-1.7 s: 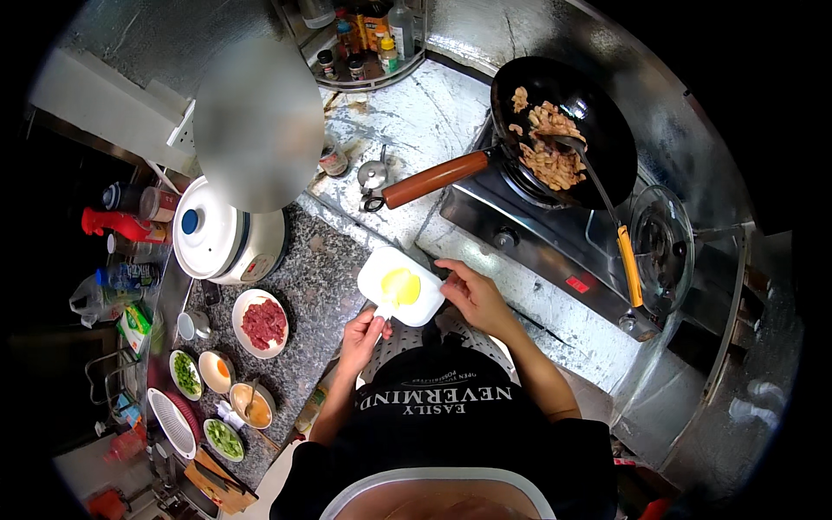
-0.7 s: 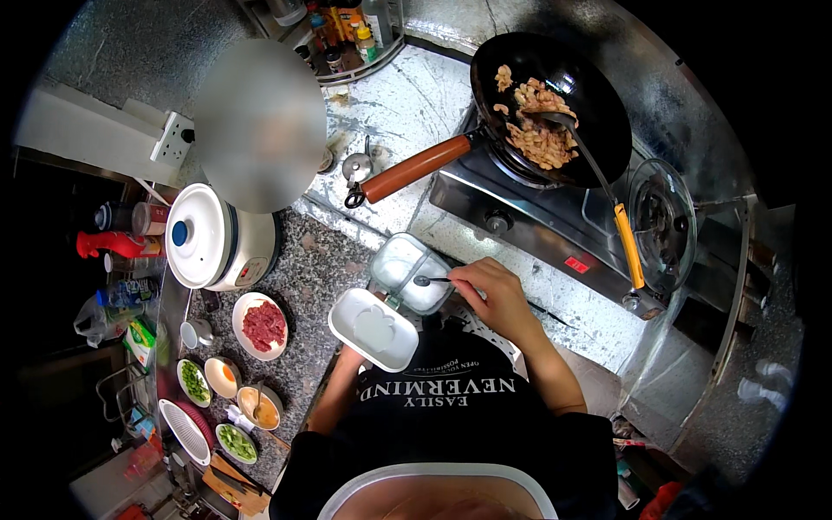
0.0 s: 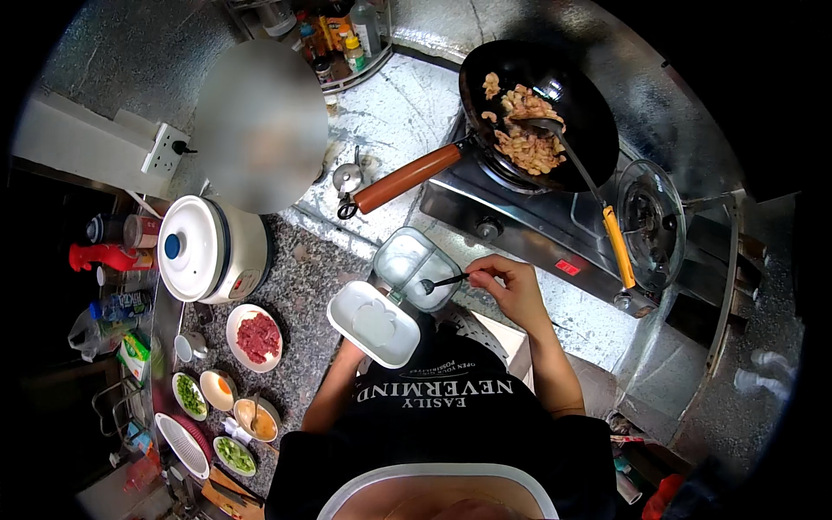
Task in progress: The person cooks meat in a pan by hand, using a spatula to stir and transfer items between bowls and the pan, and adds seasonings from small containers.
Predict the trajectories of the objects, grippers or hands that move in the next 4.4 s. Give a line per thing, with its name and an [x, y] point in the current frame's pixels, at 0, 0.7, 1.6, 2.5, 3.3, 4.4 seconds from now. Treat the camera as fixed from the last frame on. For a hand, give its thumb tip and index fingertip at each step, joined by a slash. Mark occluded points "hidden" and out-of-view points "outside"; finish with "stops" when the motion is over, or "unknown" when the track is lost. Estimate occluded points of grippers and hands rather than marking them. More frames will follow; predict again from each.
seasoning box with white and yellow lid: [408, 278] [435, 267] [313, 277] [291, 275] stops
small black seasoning spoon: [445, 282] [575, 152] [329, 284] [310, 292] stops
metal spatula with yellow handle: [594, 190] [594, 190] [589, 188] [638, 139] [639, 141] [606, 95]
browned meat pieces: [529, 130] [529, 130] [529, 130] [520, 111] [517, 99] [523, 102]
left hand: [387, 312]/[386, 296] [408, 302]/[408, 287] [300, 297]/[311, 304] [296, 313]/[304, 314] [371, 212]/[365, 191] [374, 211]/[369, 191]
right hand: [475, 277]/[472, 271] [602, 164]/[599, 161] [619, 249]/[604, 237] [669, 89]/[671, 98] [677, 98]/[673, 106] [625, 80]/[628, 88]

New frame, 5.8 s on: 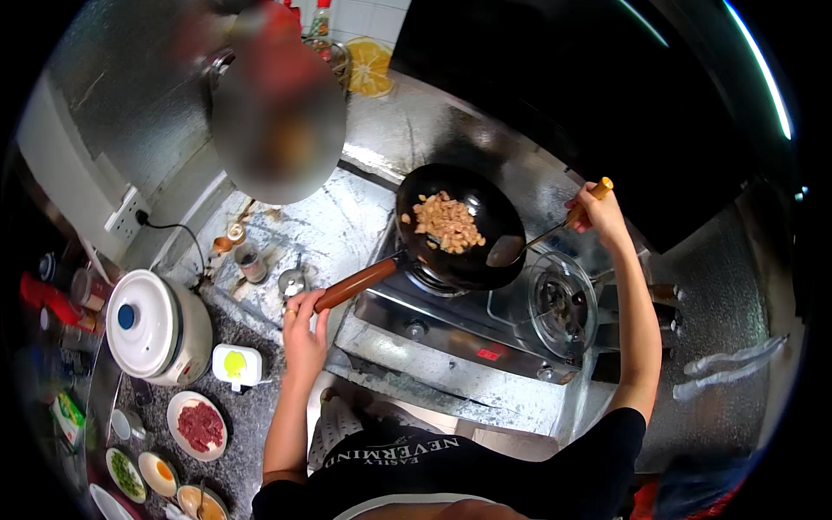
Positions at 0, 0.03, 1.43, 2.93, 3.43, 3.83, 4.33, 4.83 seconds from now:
metal spatula with yellow handle: [551, 231] [543, 228] outside stops
white plate of chopped green peppers: [126, 474] [126, 474] [126, 474] [139, 461] [176, 455] [134, 470] [138, 468] [133, 478]
left hand: [324, 312]/[321, 294] [323, 311]/[321, 294] [162, 495]/[162, 493] [167, 498]/[154, 484] [199, 488]/[186, 469] [156, 491]/[152, 489] [159, 481]/[155, 484] [173, 480]/[168, 472]
right hand: [575, 190]/[571, 200] [574, 187]/[571, 198] [562, 232]/[556, 246] [362, 381]/[356, 376] [292, 446]/[285, 438] [303, 465]/[302, 462] [307, 473]/[304, 469] [316, 478]/[313, 475]

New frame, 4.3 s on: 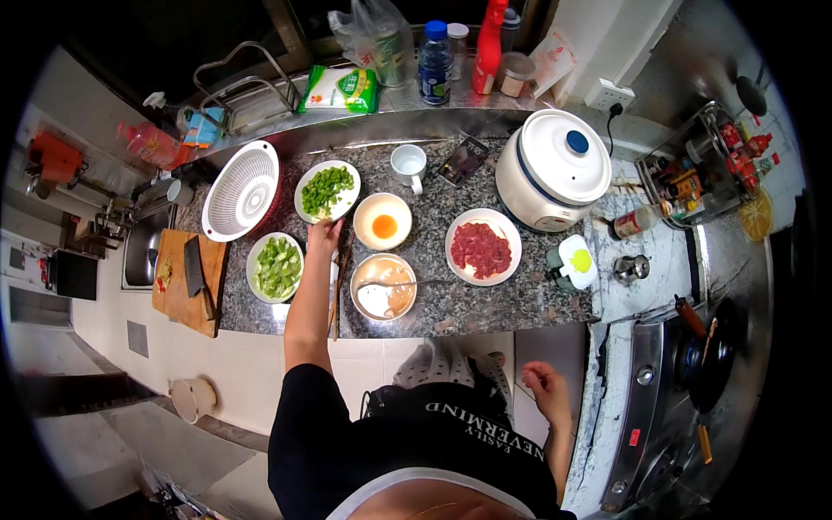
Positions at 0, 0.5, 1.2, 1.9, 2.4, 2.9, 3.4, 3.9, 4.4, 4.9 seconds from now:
metal spatula with yellow handle: [698, 403] [698, 403] [720, 417] [751, 420] [755, 390] hidden hidden [758, 426] [777, 369] hidden
white bowl with sauce residue: [382, 221] [383, 220] [445, 191] [663, 360] [692, 348] [715, 354] [729, 353] [742, 327] [728, 307] [723, 308]
browned meat pieces: [708, 344] [708, 344] [708, 344] [708, 344] [722, 337] [743, 366] [747, 363] [724, 319] [695, 296] [689, 297]
left hand: [329, 220]/[315, 216] [361, 238]/[364, 229] [392, 216]/[405, 204] [628, 358]/[631, 339] [665, 341]/[665, 319] [714, 351]/[707, 340] [728, 356]/[722, 338] [732, 327]/[733, 312] [710, 304]/[711, 290] [705, 305]/[706, 290]
right hand: [528, 375]/[527, 370] [517, 383]/[514, 379] [695, 441]/[698, 445] [753, 422]/[748, 424] [710, 415]/[709, 412] [715, 458]/[714, 455] [692, 459]/[697, 458] [730, 453]/[728, 453] [747, 371]/[747, 370] [719, 434]/[726, 422]

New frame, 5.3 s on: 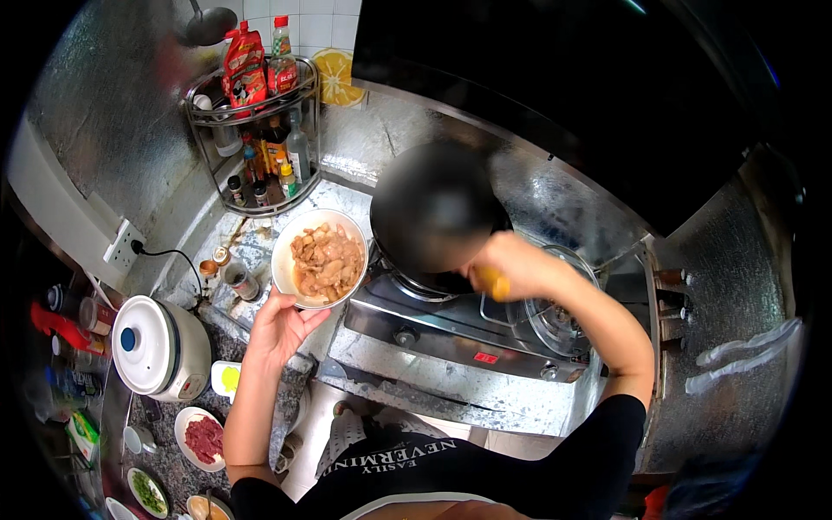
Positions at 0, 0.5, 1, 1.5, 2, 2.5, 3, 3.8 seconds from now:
metal spatula with yellow handle: [477, 270] [524, 251] [475, 260] [530, 252] [516, 299] [569, 237] [505, 221] [487, 254]
white bowl with sauce residue: [318, 259] [316, 269] [341, 261] [425, 245] [448, 218] [426, 213] [355, 258] [342, 291]
browned meat pieces: [326, 263] [323, 274] [343, 268] [423, 244] [449, 217] [427, 211] [356, 260] [343, 295]
left hand: [293, 298]/[298, 267] [287, 308]/[292, 279] [312, 294]/[311, 268] [414, 250]/[415, 248] [442, 229]/[426, 221] [410, 224]/[414, 225] [325, 291]/[332, 268] [313, 328]/[314, 296]
right hand: [483, 281]/[479, 271] [563, 226]/[561, 231] [505, 269]/[501, 268] [582, 287]/[577, 285] [530, 378]/[529, 371] [633, 283]/[626, 281] [526, 207]/[526, 215] [535, 239]/[530, 242]

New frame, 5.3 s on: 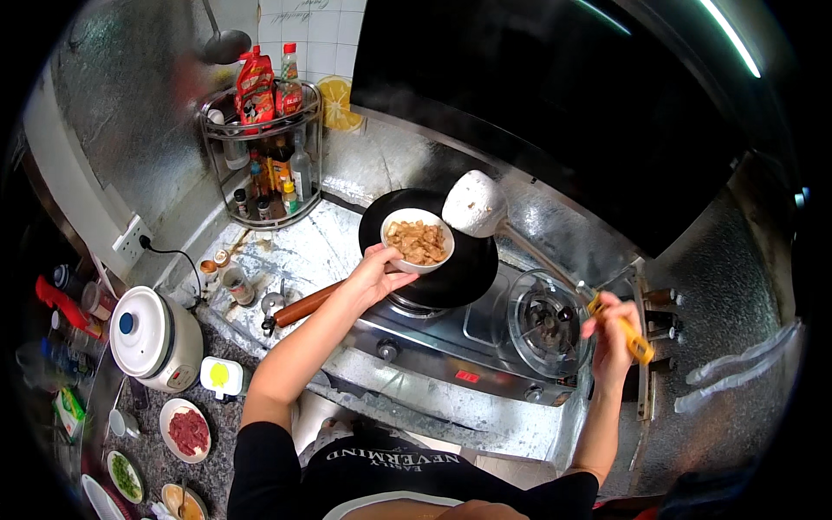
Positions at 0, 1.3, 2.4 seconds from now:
metal spatula with yellow handle: [546, 263] [470, 303] [482, 284]
white bowl with sauce residue: [417, 240] [373, 329] [241, 404]
browned meat pieces: [417, 242] [374, 333] [243, 404]
left hand: [402, 255]/[393, 246] [352, 355]/[344, 334] [242, 437]/[226, 407]
right hand: [612, 317]/[608, 317] [527, 314]/[524, 311] [493, 299]/[487, 296]

